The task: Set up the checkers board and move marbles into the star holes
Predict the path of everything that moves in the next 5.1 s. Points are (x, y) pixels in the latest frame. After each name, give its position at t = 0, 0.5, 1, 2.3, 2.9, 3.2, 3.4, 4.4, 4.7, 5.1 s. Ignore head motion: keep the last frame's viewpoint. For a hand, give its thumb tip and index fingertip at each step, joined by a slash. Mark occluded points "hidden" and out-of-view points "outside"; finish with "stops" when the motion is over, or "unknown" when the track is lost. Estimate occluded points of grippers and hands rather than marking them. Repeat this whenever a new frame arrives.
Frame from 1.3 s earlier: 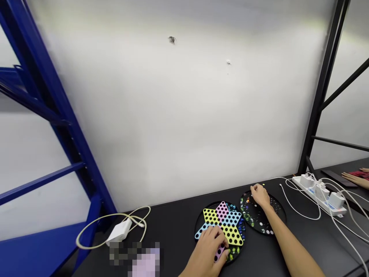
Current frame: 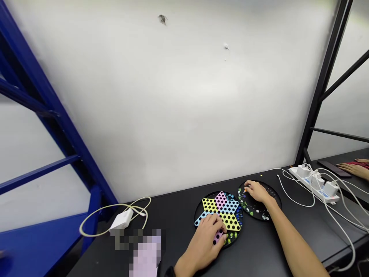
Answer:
right hand: (246, 187)/(245, 188) (251, 187)/(251, 189) (248, 188)/(248, 190) (204, 191)/(207, 196) (203, 191)/(207, 197) (204, 191)/(205, 194) (204, 190)/(207, 191) (247, 179)/(247, 178) (246, 189)/(246, 189) (239, 191)/(239, 192)

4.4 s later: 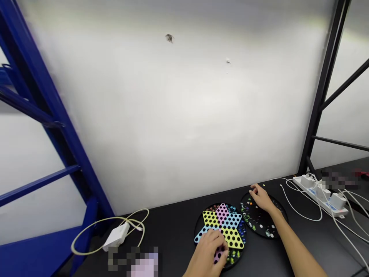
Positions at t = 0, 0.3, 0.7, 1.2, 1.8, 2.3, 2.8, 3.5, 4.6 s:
right hand: (250, 190)/(250, 189) (250, 201)/(249, 200) (242, 203)/(242, 204) (253, 185)/(251, 188) (252, 193)/(252, 194) (263, 183)/(262, 190) (264, 215)/(270, 224) (256, 220)/(263, 234) (247, 214)/(249, 217)

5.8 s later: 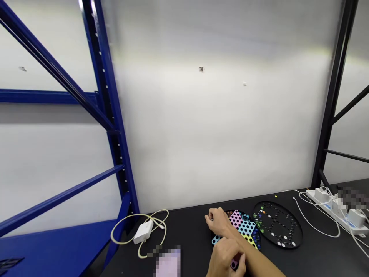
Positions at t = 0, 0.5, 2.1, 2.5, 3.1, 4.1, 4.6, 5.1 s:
handful of green marbles: (258, 223) (258, 223) (258, 223) (258, 223) (258, 223) hidden hidden (286, 229)
left hand: (241, 255)/(242, 261) (239, 253)/(240, 260) (240, 249)/(235, 229) (239, 247)/(235, 230) (240, 248)/(237, 232) (239, 248)/(237, 233) (238, 247)/(237, 232) (235, 239)/(235, 228)
right hand: (208, 217)/(211, 221) (206, 225)/(208, 230) (264, 210)/(260, 210) unknown

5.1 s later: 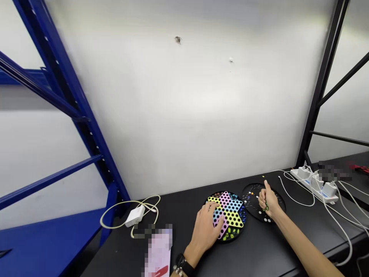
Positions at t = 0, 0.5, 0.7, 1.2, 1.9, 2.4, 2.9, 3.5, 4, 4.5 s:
round black lid with printed game face: (264, 202) (264, 202) (264, 202) (264, 202) (264, 202) (264, 202) (264, 202) (264, 202) (263, 203) (229, 216)
handful of green marbles: (266, 205) (211, 219) (209, 222) (209, 225) (210, 231) (210, 231) (210, 231) (210, 231) hidden hidden
left hand: (221, 216)/(221, 207) (196, 211)/(200, 203) (197, 212)/(202, 205) (198, 212)/(202, 205) (198, 214)/(205, 207) (200, 214)/(206, 209) (200, 216)/(207, 211) (201, 216)/(208, 212) (207, 216)/(212, 214) (208, 212)/(205, 198)
right hand: (263, 181)/(265, 198) (215, 187)/(211, 207) (211, 190)/(209, 210) (198, 209)/(205, 225) (253, 193)/(252, 188) (254, 193)/(251, 194) (246, 194)/(244, 195) (222, 219)/(220, 218) (270, 219)/(271, 222) (244, 183)/(241, 187)

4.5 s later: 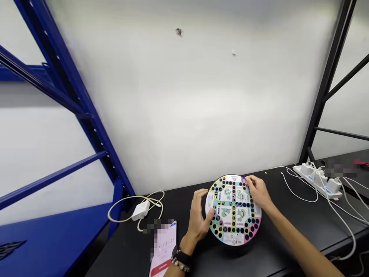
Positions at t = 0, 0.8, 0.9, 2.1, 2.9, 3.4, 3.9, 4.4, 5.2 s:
round black lid with printed game face: (234, 210) (227, 209) (227, 208) (227, 207) (228, 207) (229, 208) (241, 184) (257, 166) (262, 190)
left hand: (212, 206)/(209, 193) (232, 217)/(230, 200) (233, 216)/(230, 199) (222, 210)/(213, 197) (221, 209)/(211, 196) (217, 206)/(212, 195) (207, 198)/(208, 189) (217, 204)/(218, 195) (219, 210)/(218, 200)
right hand: (247, 178)/(244, 183) (234, 185)/(234, 190) (233, 187)/(233, 188) (229, 204)/(227, 191) (229, 202)/(229, 190) (236, 194)/(238, 184) (258, 175)/(257, 173) (258, 180)/(253, 174) (241, 195)/(237, 189)

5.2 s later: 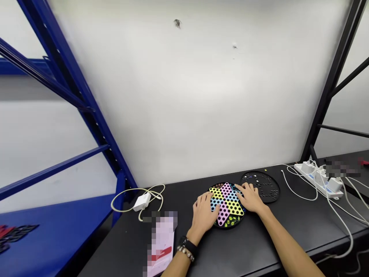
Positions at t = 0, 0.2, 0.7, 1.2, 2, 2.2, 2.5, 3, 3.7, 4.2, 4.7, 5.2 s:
star-patterned Chinese checkers board: (225, 205) (225, 205) (225, 206) (220, 209) stops
round black lid with printed game face: (260, 187) (260, 187) (265, 197) (261, 199) (261, 199) (261, 199) (259, 196) (257, 193) stops
right hand: (239, 191)/(235, 185) (237, 193)/(236, 187) (238, 194)/(238, 191) (236, 196)/(233, 194) (227, 193)/(228, 190) (227, 192)/(228, 190) (227, 189)/(228, 189) (228, 188)/(228, 190) (228, 189)/(230, 196) (227, 189)/(232, 198) (229, 191)/(231, 195) (230, 193)/(233, 199)

